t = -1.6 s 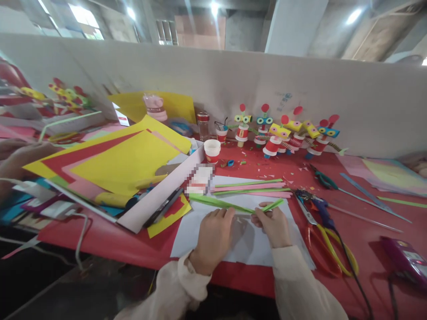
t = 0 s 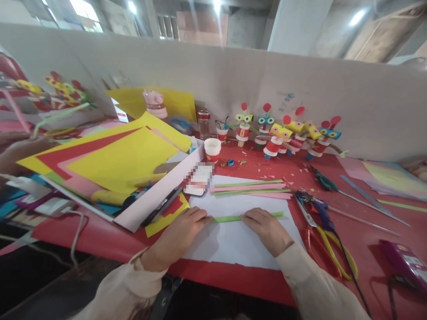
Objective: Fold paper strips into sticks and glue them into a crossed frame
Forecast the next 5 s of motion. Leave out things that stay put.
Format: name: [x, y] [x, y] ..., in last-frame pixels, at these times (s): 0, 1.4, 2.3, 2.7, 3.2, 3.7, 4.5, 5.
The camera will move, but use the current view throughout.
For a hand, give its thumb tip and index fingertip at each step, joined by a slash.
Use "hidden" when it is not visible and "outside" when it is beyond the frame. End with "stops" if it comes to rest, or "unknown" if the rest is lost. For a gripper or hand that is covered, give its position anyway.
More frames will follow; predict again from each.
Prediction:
green paper strip: [235, 218] [235, 214] [228, 206] [230, 199] [233, 198] [233, 197] [223, 209] [218, 220]
left hand: [204, 225]/[215, 221] [250, 222]/[257, 214] [234, 205]/[236, 207] [240, 200]/[240, 204] [245, 196]/[241, 205] [243, 195]/[238, 203] [243, 203]/[241, 207] [245, 214]/[246, 217]
right hand: [250, 222]/[240, 218] [253, 222]/[245, 223] [252, 205]/[252, 199] [249, 193]/[247, 194] [243, 194]/[244, 199] [252, 189]/[251, 197] [254, 194]/[256, 193] [259, 200]/[259, 202]

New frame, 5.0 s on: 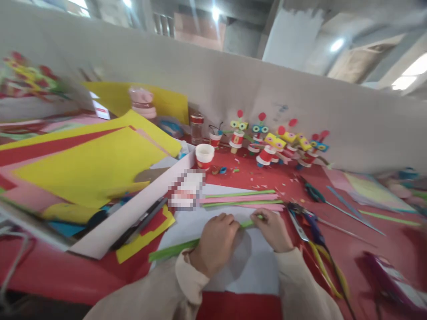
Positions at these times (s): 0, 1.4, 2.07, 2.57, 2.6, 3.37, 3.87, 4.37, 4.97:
green paper strip: [208, 240] [198, 250] [202, 245] [201, 246] [201, 246] [202, 248] [202, 243] stops
blue hot glue gun: [310, 219] [269, 237] [277, 230] [267, 234] [264, 234] [312, 214] [309, 219] stops
left hand: [239, 233]/[240, 236] [233, 234]/[238, 233] [235, 232]/[236, 234] [235, 233]/[237, 234] [235, 233]/[237, 234] [235, 232]/[237, 235] [233, 234]/[235, 236] [233, 236]/[240, 236] [237, 240]/[238, 245]
right hand: [253, 216]/[252, 218] [270, 252]/[268, 246] [278, 242]/[277, 232] [268, 247]/[269, 235] [267, 247]/[268, 235] [310, 216]/[311, 223] [257, 226]/[251, 227] [256, 226]/[253, 229] [264, 234]/[252, 232]

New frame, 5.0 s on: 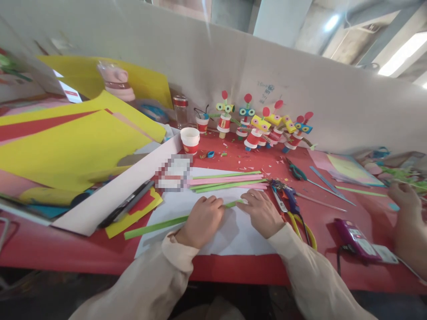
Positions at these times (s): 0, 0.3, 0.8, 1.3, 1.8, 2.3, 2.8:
green paper strip: [188, 219] [185, 218] [184, 218] [239, 175] [257, 174] [256, 179] [243, 179]
left hand: [221, 213]/[222, 218] [220, 209]/[221, 213] [215, 203]/[217, 207] [230, 198]/[239, 201] [226, 186]/[229, 187] [219, 184]/[222, 177] [218, 184]/[219, 188]
right hand: [247, 208]/[236, 206] [256, 204]/[249, 196] [232, 196]/[234, 197] [246, 183]/[232, 190] [235, 180]/[234, 178] [240, 180]/[241, 180] [246, 177]/[249, 180]

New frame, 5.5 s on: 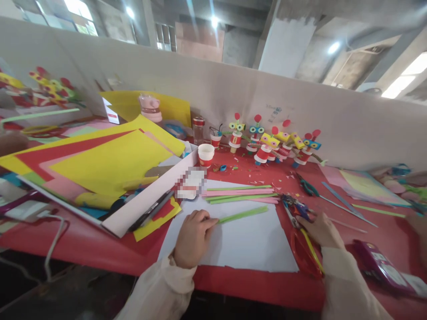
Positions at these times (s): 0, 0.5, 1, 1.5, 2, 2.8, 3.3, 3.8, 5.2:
green paper strip: [225, 220] [223, 222] [223, 221] [222, 222] [225, 221] [227, 220] [228, 219] [226, 220] [245, 220]
blue hot glue gun: [300, 209] [311, 202] [253, 232] [245, 229] [252, 225] [270, 222] hidden hidden [302, 211]
left hand: [211, 225]/[220, 223] [205, 229]/[213, 225] [205, 226]/[212, 226] [204, 227]/[212, 225] [204, 227]/[212, 226] [206, 226]/[211, 225] [208, 226]/[211, 225] [208, 225]/[211, 225] [213, 228]/[218, 233]
right hand: [299, 218]/[305, 215] [304, 219]/[301, 214] [251, 244]/[251, 247] [240, 240]/[243, 239] [250, 236]/[252, 237] [270, 229]/[269, 228] unknown

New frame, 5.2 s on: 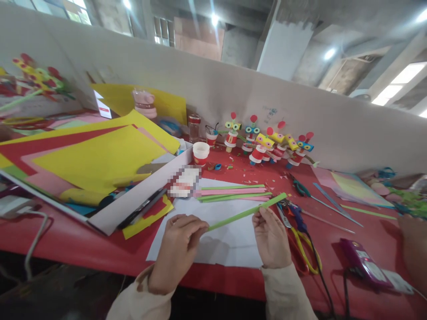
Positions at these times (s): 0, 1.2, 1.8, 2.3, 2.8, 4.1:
green paper strip: [236, 218] [208, 169] [213, 175] [214, 171] [234, 174] [247, 187]
left hand: [204, 226]/[209, 230] [224, 173]/[225, 178] [223, 174]/[223, 180] [196, 160]/[195, 166] [219, 172]/[220, 175] [232, 186]/[230, 186]
right hand: [261, 211]/[264, 211] [237, 192]/[235, 186] [235, 201]/[236, 202] unknown

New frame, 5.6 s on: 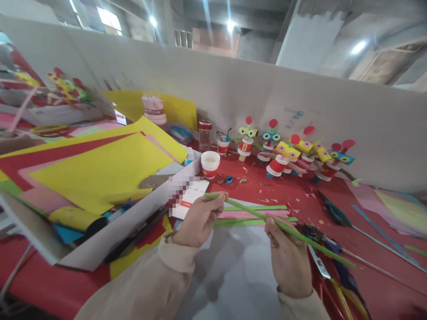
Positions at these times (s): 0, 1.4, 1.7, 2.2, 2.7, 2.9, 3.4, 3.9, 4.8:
green paper strip: [274, 222] [261, 226] [255, 244] [236, 241] [238, 249] [239, 245] [221, 250] [215, 259] [214, 258]
blue hot glue gun: [330, 244] [330, 244] [330, 244] [330, 244] [330, 244] [330, 244] [331, 247] [333, 238] [279, 279]
left hand: [230, 198]/[227, 200] [255, 237]/[268, 233] [251, 219]/[251, 222] [250, 218]/[249, 223] [256, 223]/[254, 236] [259, 235]/[255, 235] [228, 252]/[232, 249] [217, 258]/[225, 261] [220, 255]/[225, 260]
right hand: [268, 223]/[266, 221] [273, 216]/[269, 217] [255, 222]/[250, 223] [240, 234]/[237, 236] [254, 218]/[251, 229] [259, 216]/[254, 226] [333, 260]/[338, 255] [322, 266]/[324, 255] outside/[279, 303]

